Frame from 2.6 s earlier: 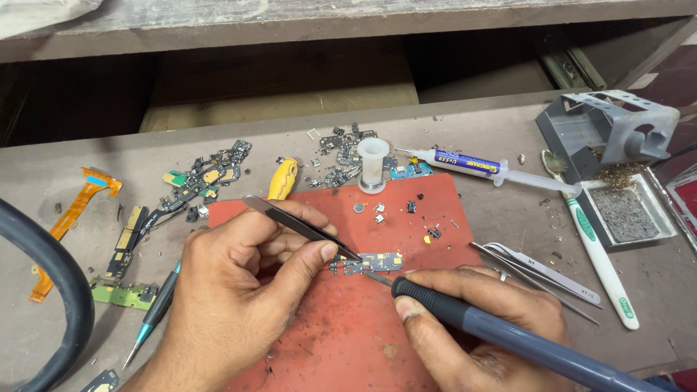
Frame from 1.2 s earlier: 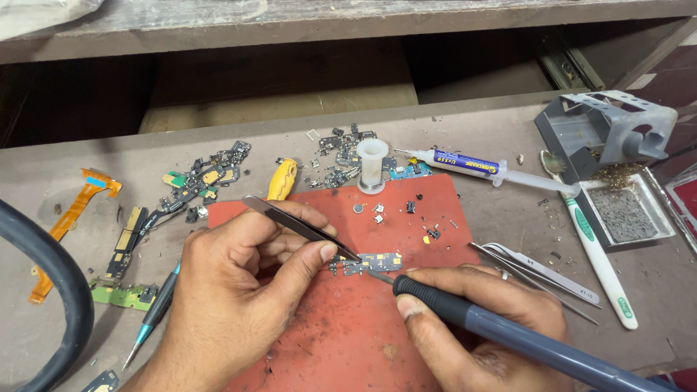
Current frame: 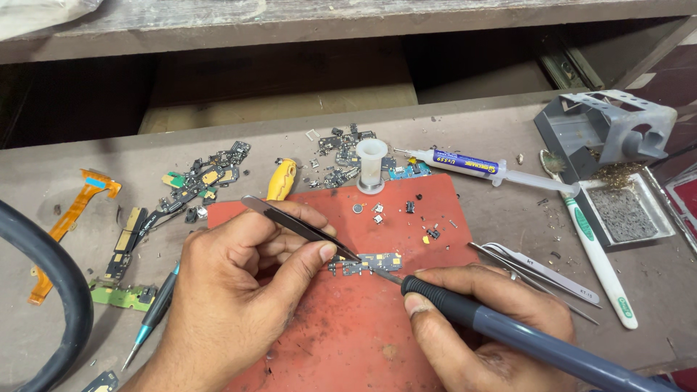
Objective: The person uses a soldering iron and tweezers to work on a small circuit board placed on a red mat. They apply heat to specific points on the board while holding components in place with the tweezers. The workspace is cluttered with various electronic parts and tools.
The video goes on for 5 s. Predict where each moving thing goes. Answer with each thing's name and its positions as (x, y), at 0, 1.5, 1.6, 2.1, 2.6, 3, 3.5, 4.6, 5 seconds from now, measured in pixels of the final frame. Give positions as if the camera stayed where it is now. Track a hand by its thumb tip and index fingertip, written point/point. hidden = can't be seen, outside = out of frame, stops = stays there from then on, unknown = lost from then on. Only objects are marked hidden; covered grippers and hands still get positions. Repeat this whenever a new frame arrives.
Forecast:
dark straight tweezers: (302, 228) (302, 229) (302, 229) (297, 227) (283, 222) (274, 225) (279, 231) (301, 222) (306, 223)
small dark circuit board with gold pads: (366, 264) (366, 264) (366, 264) (366, 264) (366, 264) (366, 264) (366, 264) (394, 266) (388, 265)
left hand: (316, 251)/(317, 233) (319, 252)/(317, 233) (319, 253)/(317, 234) (316, 248)/(317, 229) (304, 244)/(302, 226) (296, 246)/(294, 225) (300, 251)/(299, 228) (320, 242)/(310, 246) (325, 247)/(318, 238)

